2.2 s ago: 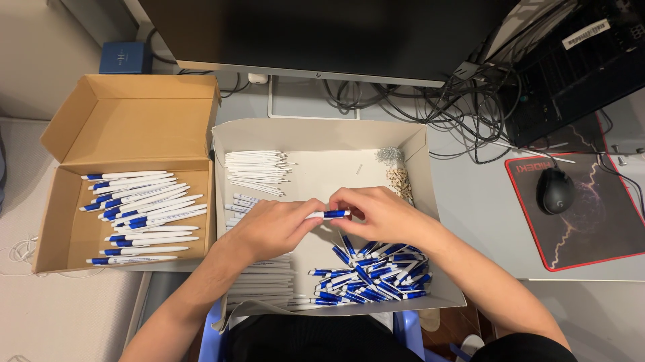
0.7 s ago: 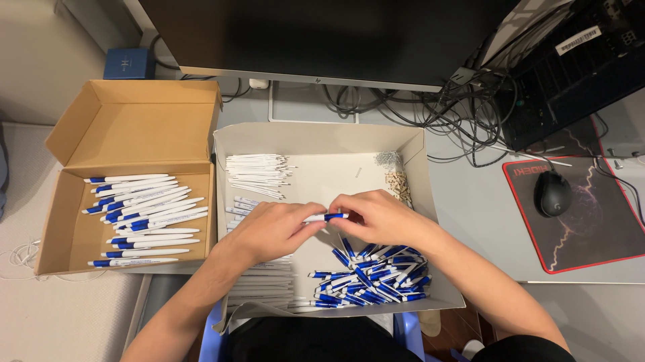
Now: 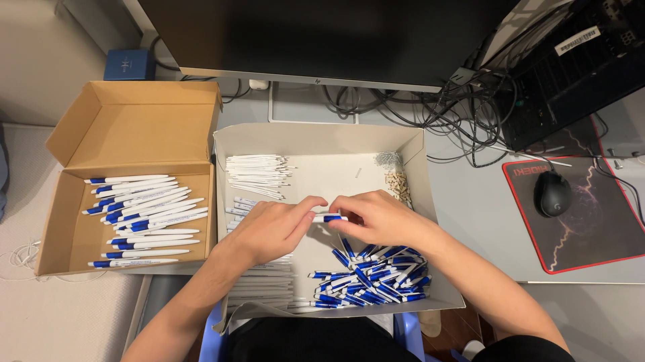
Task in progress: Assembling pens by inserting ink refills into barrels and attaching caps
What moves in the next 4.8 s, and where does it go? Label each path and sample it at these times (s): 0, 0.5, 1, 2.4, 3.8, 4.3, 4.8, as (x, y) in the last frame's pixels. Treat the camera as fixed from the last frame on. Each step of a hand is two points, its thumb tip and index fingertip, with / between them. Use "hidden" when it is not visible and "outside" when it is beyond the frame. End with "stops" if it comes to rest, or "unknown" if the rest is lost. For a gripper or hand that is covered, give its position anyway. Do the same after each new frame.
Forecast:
white pen with blue cap: (312, 218) (312, 218) (315, 220) (141, 167) hidden hidden hidden
small metal spring: (358, 172) (358, 172) (358, 172) (358, 172) hidden hidden (365, 191)
left hand: (307, 216)/(321, 211) (317, 221)/(324, 218) (317, 224)/(324, 221) (123, 179)/(129, 167) (265, 185)/(267, 184) (287, 169)/(285, 165) (314, 196)/(317, 190)
right hand: (333, 222)/(338, 221) (331, 222)/(337, 222) (332, 223)/(333, 219) (387, 181)/(393, 188) (366, 176)/(360, 174) (364, 161)/(362, 158) (371, 194)/(365, 188)

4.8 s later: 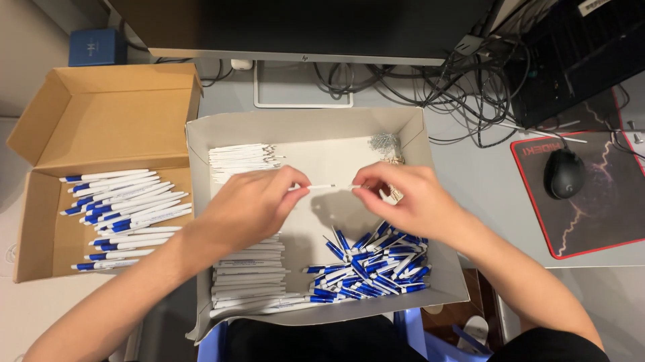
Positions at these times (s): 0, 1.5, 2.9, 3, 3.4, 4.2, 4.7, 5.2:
thin white ink refill: (305, 188) (327, 182) (353, 178) (352, 178) (353, 181) (351, 177) (338, 176) hidden
white pen barrel: hidden hidden hidden hidden (259, 157) (290, 180) (302, 191) (289, 184)
left hand: (298, 192)/(301, 185) (319, 201)/(325, 179) (250, 200)/(257, 197) (250, 199)/(256, 196) (260, 171)/(266, 157) (276, 192)/(277, 179) (291, 204)/(303, 195) (284, 202)/(289, 199)
right hand: (360, 188)/(353, 183) (335, 182)/(332, 180) (348, 178)/(334, 175) (349, 181)/(338, 176) (345, 183)/(336, 180) (344, 176)/(334, 177) (342, 175)/(325, 168) (369, 172)/(366, 172)

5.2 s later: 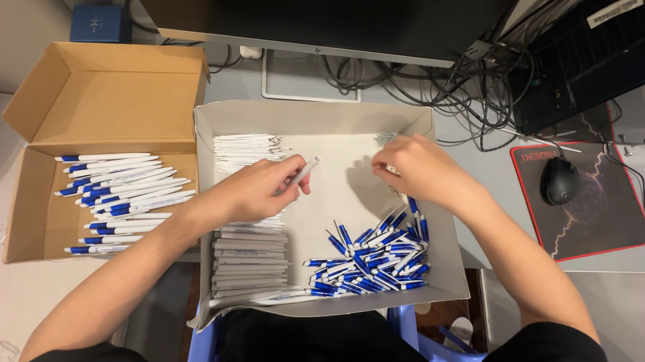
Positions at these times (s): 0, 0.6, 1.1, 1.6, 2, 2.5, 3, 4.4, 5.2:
white pen barrel: (300, 176) (298, 176) (299, 173) (319, 173) (308, 180) (305, 170) (302, 168) (296, 159) (296, 160)
small beige click piece: hidden hidden hidden (334, 187) (331, 185) (328, 178) (326, 172) (322, 179) (321, 179)
blue pen cap with clip: hidden hidden hidden hidden (344, 234) (346, 236) (339, 221) (335, 183) (334, 183)
left hand: (295, 193)/(300, 191) (283, 195)/(294, 197) (289, 192)/(294, 192) (322, 195)/(317, 189) (320, 189)/(311, 190) (319, 178)/(295, 189) (322, 174)/(294, 189) (315, 178)/(290, 184) (315, 183)/(290, 186)
right hand: (378, 169)/(375, 169) (386, 177)/(389, 177) (379, 178)/(380, 177) (336, 187)/(338, 180) (335, 180)/(333, 180) (342, 234)/(358, 227) (337, 227)/(349, 219) (337, 191)/(339, 184) (338, 190)/(337, 182)

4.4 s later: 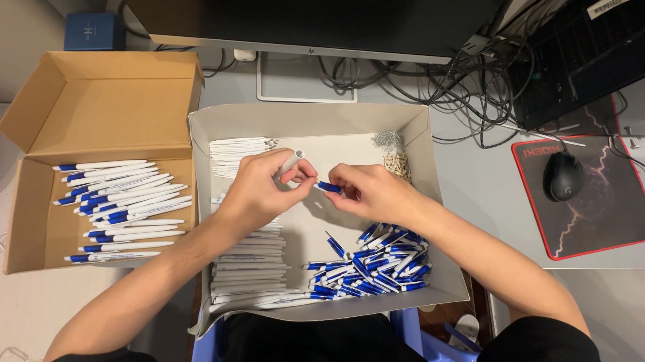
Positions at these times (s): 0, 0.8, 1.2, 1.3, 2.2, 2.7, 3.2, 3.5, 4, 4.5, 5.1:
white pen barrel: (288, 165) (289, 165) (289, 164) (288, 163) (270, 154) (294, 177) (300, 182) (299, 184) (298, 191) stops
blue pen cap with clip: (330, 187) (329, 187) (330, 188) (329, 186) (341, 171) (341, 177) (337, 180) (335, 181) (333, 187) (330, 193) (328, 188)
left hand: (309, 183)/(283, 191) (309, 188)/(283, 192) (310, 188)/(286, 192) (312, 188)/(286, 189) (276, 160)/(281, 150) (292, 179)/(304, 177) (298, 183)/(306, 186) (298, 186)/(304, 189) (302, 193)/(306, 189) (311, 199)/(313, 191) (304, 191)/(309, 191)
right hand: (333, 195)/(335, 188) (333, 194)/(332, 186) (332, 193)/(330, 185) (331, 192)/(330, 184) (340, 177)/(336, 164) (338, 178)/(329, 174) (334, 184)/(325, 179) (334, 184)/(324, 180) (328, 192)/(320, 186) (327, 193)/(331, 198) (331, 193)/(324, 186)

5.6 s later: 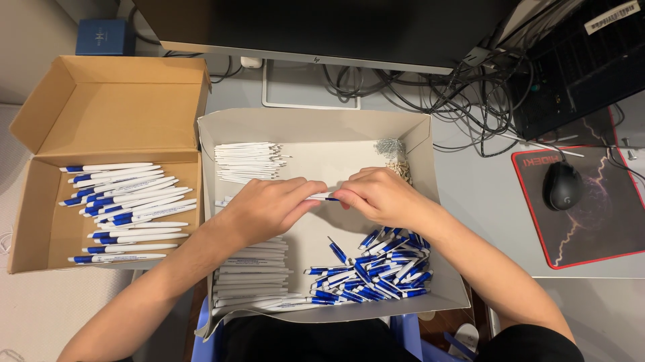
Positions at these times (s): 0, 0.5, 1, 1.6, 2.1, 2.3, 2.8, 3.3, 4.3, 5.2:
left hand: (314, 201)/(323, 192) (314, 201)/(322, 192) (315, 201)/(317, 197) (314, 206)/(313, 202) (312, 203)/(324, 193) (312, 209)/(323, 193) (313, 204)/(316, 205) (307, 198)/(322, 188) (310, 197)/(313, 192) (305, 194)/(319, 183)
right hand: (336, 193)/(342, 206) (337, 198)/(333, 193) (332, 203)/(332, 195) (336, 196)/(345, 206) (338, 205)/(335, 195) (337, 203)/(336, 199) (335, 204)/(337, 199) (340, 194)/(333, 188) (337, 196)/(346, 202) (340, 188)/(345, 194)

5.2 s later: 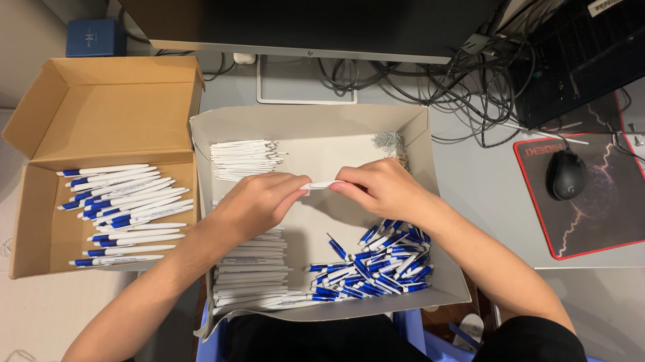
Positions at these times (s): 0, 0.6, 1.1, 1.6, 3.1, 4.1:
white pen barrel: (306, 186) (238, 163) (138, 174) hidden hidden hidden
blue pen cap with clip: (335, 185) (256, 133) (117, 110) hidden hidden hidden
left hand: (301, 192)/(315, 180) (241, 161)/(264, 114) (126, 129)/(124, 95) (88, 188)/(87, 191) (250, 180)/(250, 182) (278, 178)/(274, 178)
right hand: (336, 185)/(341, 191) (343, 172)/(334, 168) (345, 173)/(342, 175) (385, 166)/(386, 174) (387, 178)/(387, 176) (387, 143)/(384, 143)

